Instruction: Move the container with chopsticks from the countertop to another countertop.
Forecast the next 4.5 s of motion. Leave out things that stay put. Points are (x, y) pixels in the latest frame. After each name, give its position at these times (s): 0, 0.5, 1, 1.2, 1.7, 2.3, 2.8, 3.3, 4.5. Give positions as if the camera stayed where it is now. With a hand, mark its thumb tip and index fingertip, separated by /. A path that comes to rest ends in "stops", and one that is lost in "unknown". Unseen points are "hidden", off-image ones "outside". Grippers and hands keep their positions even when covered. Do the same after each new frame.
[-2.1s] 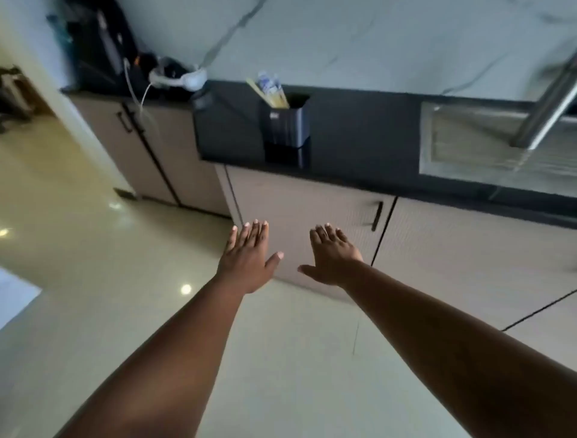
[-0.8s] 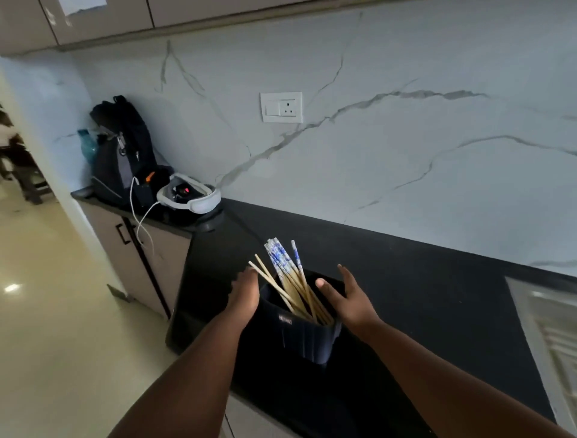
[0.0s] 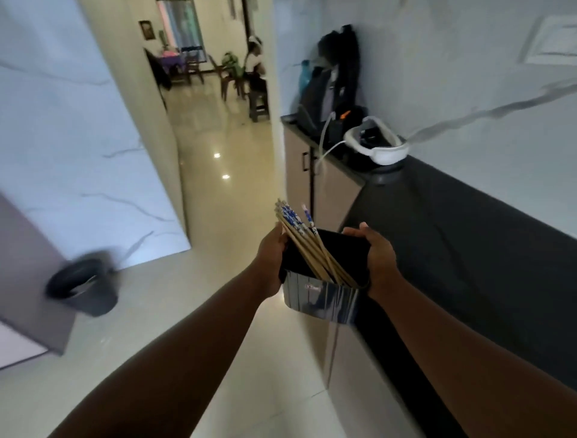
dark ribbed plastic container: (325, 280) (115, 349) outside outside outside hidden hidden hidden hidden
left hand: (280, 223)/(308, 233) (18, 322)/(68, 315) outside outside unknown
right hand: (356, 228)/(342, 236) (116, 294)/(108, 295) outside outside outside unknown

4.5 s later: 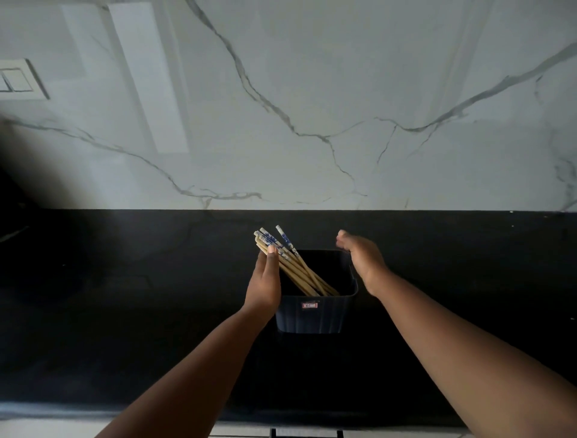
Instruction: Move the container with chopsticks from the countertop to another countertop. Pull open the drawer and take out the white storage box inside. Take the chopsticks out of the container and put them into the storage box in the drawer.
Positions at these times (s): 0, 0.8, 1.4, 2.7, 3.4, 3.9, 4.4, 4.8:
beige drawer with black handle: (307, 432) (307, 432) (307, 432) (307, 422) outside outside outside outside
left hand: (270, 245)/(275, 243) (289, 418)/(257, 343) outside (264, 390)/(248, 342) (262, 388)/(238, 349) outside/(231, 390) outside/(221, 413) (254, 428)/(220, 348)
right hand: (338, 235)/(333, 243) (333, 384)/(357, 325) outside outside outside outside outside outside/(357, 423)

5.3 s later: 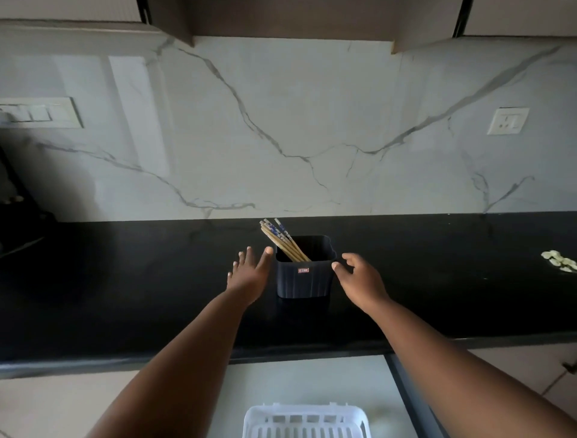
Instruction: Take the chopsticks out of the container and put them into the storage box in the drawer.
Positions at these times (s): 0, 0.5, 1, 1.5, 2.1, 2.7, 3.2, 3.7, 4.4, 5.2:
dark ribbed plastic container: (305, 268) (306, 266) (301, 283) (298, 301) stops
pair of blue-patterned wooden chopsticks: hidden hidden hidden hidden hidden (285, 264) (287, 267) (292, 247) (291, 211) (286, 224)
left hand: (270, 249)/(251, 246) (265, 238)/(268, 252) (263, 252)/(281, 263) (252, 262)/(267, 291) (286, 277)/(260, 257) (285, 292)/(260, 260) (282, 294)/(255, 261) (266, 276)/(237, 250) (295, 220)/(297, 217) (282, 216)/(291, 217)
right hand: (334, 262)/(343, 253) (329, 238)/(330, 246) (324, 255)/(321, 265) (336, 270)/(339, 299) (284, 269)/(288, 264) (270, 278)/(277, 270) (271, 280)/(276, 274) (283, 238)/(287, 238) (286, 195)/(286, 193) (302, 234)/(288, 236)

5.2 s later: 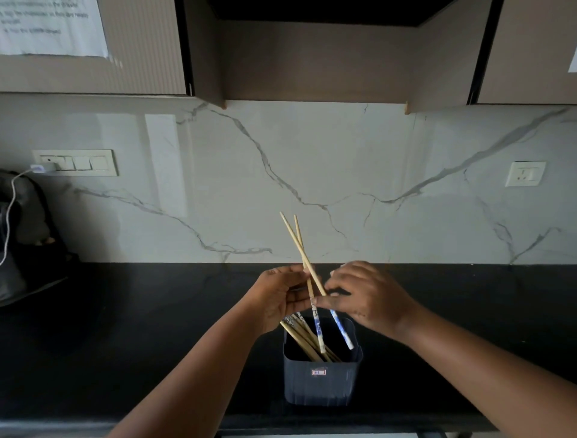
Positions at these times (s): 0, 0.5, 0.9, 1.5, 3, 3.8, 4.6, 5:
pair of blue-patterned wooden chopsticks: (313, 282) (318, 287) (315, 293) (323, 309) outside hidden hidden hidden
left hand: (309, 273)/(318, 274) (318, 283)/(324, 283) (317, 292)/(322, 291) (298, 299)/(283, 265) (271, 387)/(254, 356) (279, 387)/(255, 354) (273, 386)/(256, 352) (272, 387)/(255, 353)
right hand: (330, 294)/(315, 295) (330, 304)/(311, 301) (329, 275)/(326, 255) (311, 309)/(312, 306) outside (303, 339)/(311, 325) (302, 340)/(306, 339) (306, 336)/(307, 341)

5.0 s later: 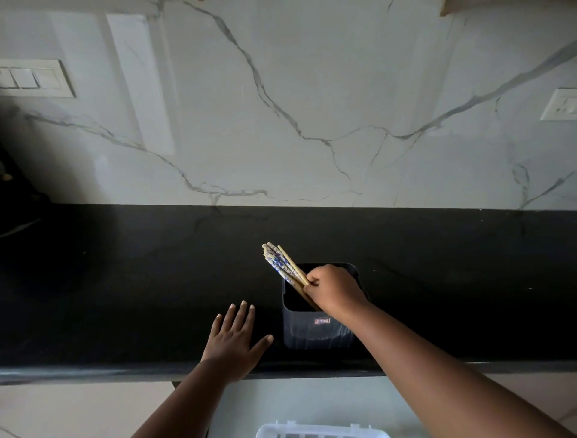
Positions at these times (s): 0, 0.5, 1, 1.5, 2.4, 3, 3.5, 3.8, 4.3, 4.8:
pair of blue-patterned wooden chopsticks: (305, 280) (348, 220) (349, 220) (348, 225) (339, 254) (330, 426) outside outside outside outside
left hand: (270, 337)/(251, 301) (273, 331)/(249, 305) (325, 256)/(341, 220) (329, 234)/(346, 230) (346, 179)/(328, 200) (275, 322)/(252, 294) (273, 327)/(255, 299) (273, 327)/(255, 299) (273, 327)/(255, 299) (279, 300)/(260, 273)
right hand: (306, 286)/(307, 291) (346, 207)/(343, 206) (346, 192)/(339, 196) (347, 195)/(340, 202) (330, 236)/(325, 227) (321, 425)/(316, 424) outside outside outside (341, 412)/(333, 421)

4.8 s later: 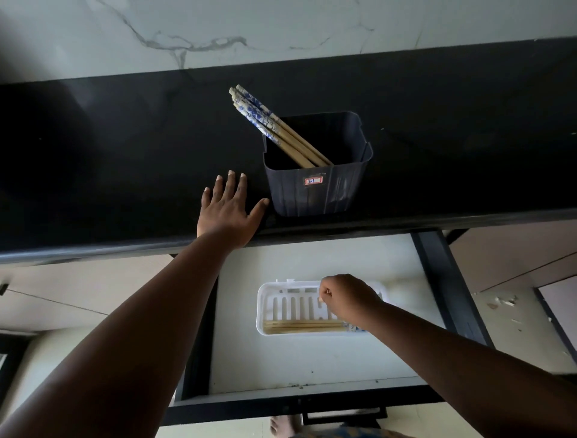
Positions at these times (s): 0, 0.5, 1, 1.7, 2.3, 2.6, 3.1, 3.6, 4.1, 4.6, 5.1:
pair of blue-patterned wooden chopsticks: hidden hidden hidden (286, 169) (340, 39) (308, 78) (255, 26) (275, 125) (316, 319) (315, 341) (316, 334)
left hand: (262, 199)/(240, 174) (262, 231)/(240, 206) (261, 227)/(239, 200) (261, 228)/(239, 199) (241, 186)/(223, 153) (268, 112)/(280, 54) (250, 28)/(274, 8) (265, 52)/(272, 63) (238, 195)/(222, 172) (252, 227)/(232, 202) (253, 226)/(233, 201)
right hand: (332, 297)/(325, 305) (292, 184)/(287, 187) (274, 177)/(280, 167) (278, 170)/(296, 173) outside (320, 13)/(316, 36) (309, 24)/(329, 27) (267, 135)/(267, 134) (323, 324)/(334, 331) (330, 340)/(334, 345) (336, 329)/(322, 326)

